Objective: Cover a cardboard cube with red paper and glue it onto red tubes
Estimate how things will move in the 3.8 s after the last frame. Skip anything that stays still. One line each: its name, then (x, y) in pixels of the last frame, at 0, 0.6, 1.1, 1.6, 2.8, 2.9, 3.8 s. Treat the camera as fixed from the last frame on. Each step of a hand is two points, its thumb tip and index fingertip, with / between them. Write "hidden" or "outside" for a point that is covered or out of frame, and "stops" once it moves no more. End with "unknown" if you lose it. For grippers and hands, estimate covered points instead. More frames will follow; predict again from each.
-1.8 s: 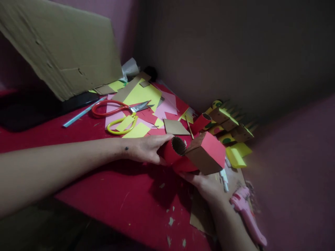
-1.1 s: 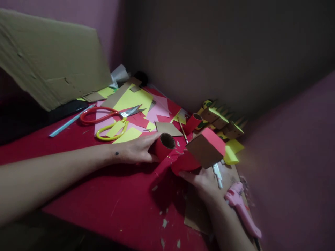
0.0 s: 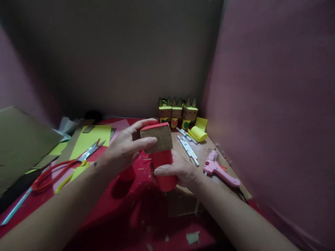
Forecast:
cardboard cube with red paper: (157, 137) (154, 137) hidden hidden (157, 175) (158, 175) (167, 173)
long red cardboard tube: (164, 171) (167, 167) (168, 159) (176, 131) (163, 141) stops
right hand: (152, 175)/(149, 156) (155, 178)/(153, 161) (158, 172)/(158, 154) (168, 128)/(173, 124) (159, 161)/(151, 146) (162, 167)/(154, 152) (172, 177)/(171, 158)

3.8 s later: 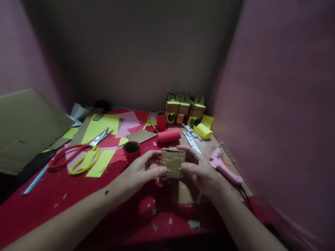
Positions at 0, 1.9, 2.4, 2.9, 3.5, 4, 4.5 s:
cardboard cube with red paper: (173, 163) (188, 149) (183, 153) stops
wide red cardboard tube: (132, 151) (174, 166) (187, 176) (182, 176) (176, 177) (179, 178) (184, 179)
pink hot glue gun: (221, 164) (221, 164) (221, 164) (218, 160) (238, 164) (245, 184) hidden
left hand: (169, 168)/(167, 157) (180, 186)/(181, 154) (188, 189)/(193, 173) unknown
right hand: (179, 166)/(177, 150) (198, 144)/(194, 152) (207, 143)/(200, 150) (221, 171)/(219, 153) (226, 168)/(229, 159) (238, 191)/(229, 190) unknown

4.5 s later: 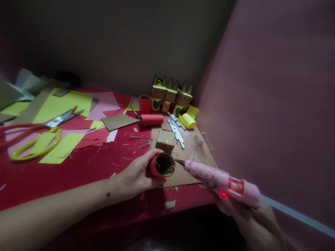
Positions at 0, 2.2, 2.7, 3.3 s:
left hand: (166, 180)/(167, 161) (157, 175)/(163, 162) (156, 171)/(163, 161) (156, 172)/(162, 162)

